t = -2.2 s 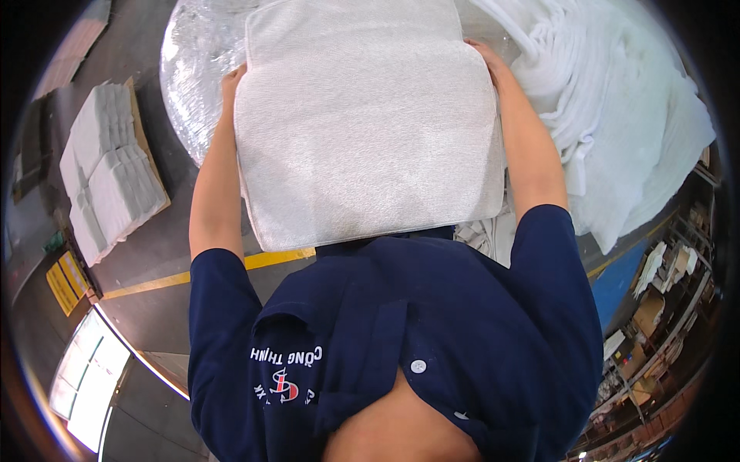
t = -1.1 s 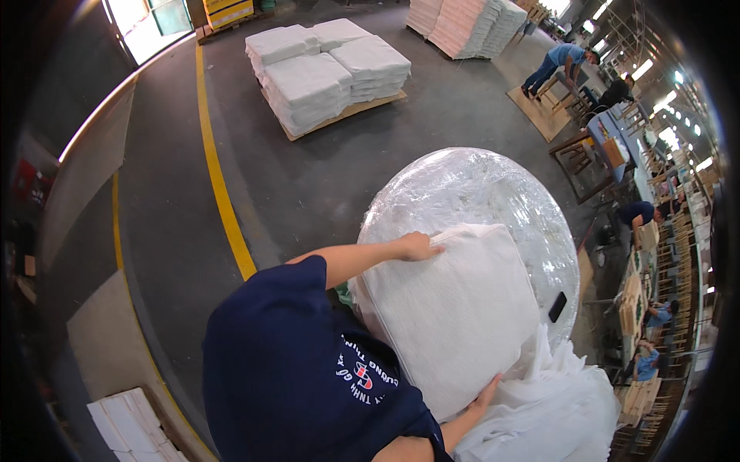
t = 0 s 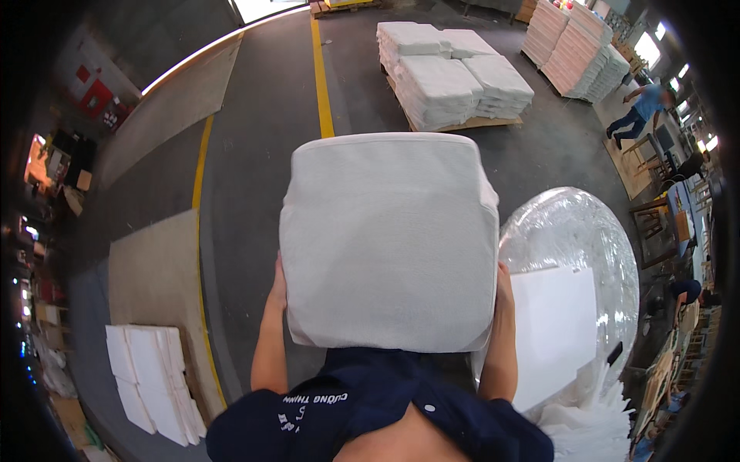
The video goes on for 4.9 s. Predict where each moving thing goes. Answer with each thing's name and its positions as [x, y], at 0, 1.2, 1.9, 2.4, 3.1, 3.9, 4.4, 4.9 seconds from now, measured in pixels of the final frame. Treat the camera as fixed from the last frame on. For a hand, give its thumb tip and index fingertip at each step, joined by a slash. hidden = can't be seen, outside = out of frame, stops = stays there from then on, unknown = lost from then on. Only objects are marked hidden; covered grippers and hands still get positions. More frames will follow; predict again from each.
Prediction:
white fabric-covered cushion: [390, 243] [413, 69] [440, 79] [438, 87] [439, 82] [436, 88] [438, 80] [436, 78]
left hand: [279, 248]/[303, 244] [360, 30]/[368, 40] [425, 43]/[427, 53] [423, 58]/[422, 66] [426, 57]/[421, 57] [451, 63]/[442, 62] [406, 58]/[394, 57] [407, 56]/[402, 60]
right hand: [488, 257]/[478, 260] [476, 64]/[468, 82] [472, 82]/[469, 98] [464, 95]/[461, 108] [462, 94]/[464, 107] [470, 83]/[474, 99] [440, 95]/[440, 105] [430, 93]/[434, 104]

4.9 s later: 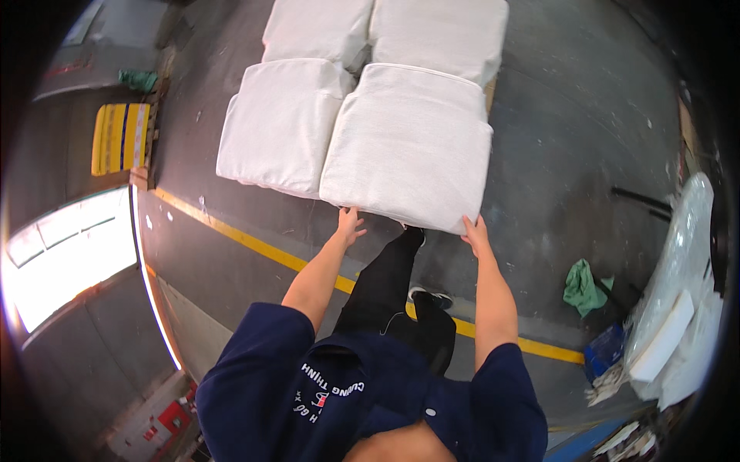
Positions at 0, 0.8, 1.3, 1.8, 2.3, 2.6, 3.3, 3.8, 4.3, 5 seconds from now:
white fabric-covered cushion: [408, 147] [422, 141] [422, 141] [422, 141] hidden hidden hidden hidden hidden hidden
left hand: [360, 201]/[354, 202] [425, 341]/[421, 344] [579, 361]/[576, 357] [651, 366]/[661, 358] [646, 367]/[657, 362] [655, 358]/[660, 349] [666, 347]/[674, 340] [666, 347]/[674, 339] [665, 346]/[673, 339] [682, 359]/[686, 359]
right hand: [459, 215]/[471, 211] [475, 382]/[475, 377] [485, 405]/[483, 403] [538, 406]/[535, 404] [593, 403]/[592, 400] [634, 383]/[634, 381] [631, 405]/[630, 404] unknown

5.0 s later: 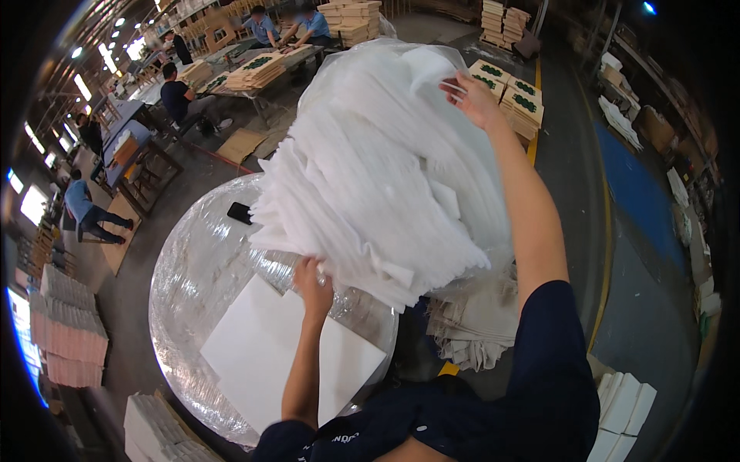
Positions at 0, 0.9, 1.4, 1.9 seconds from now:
white fiber batting sheet: [439, 121] [455, 108] [630, 268] [604, 400]
left hand: [329, 273]/[323, 258] [391, 114]/[388, 107] [381, 106]/[377, 89] [568, 411]/[587, 382]
right hand: [456, 70]/[448, 73] [536, 115]/[526, 111] [681, 364]/[680, 358] [647, 374]/[647, 363]

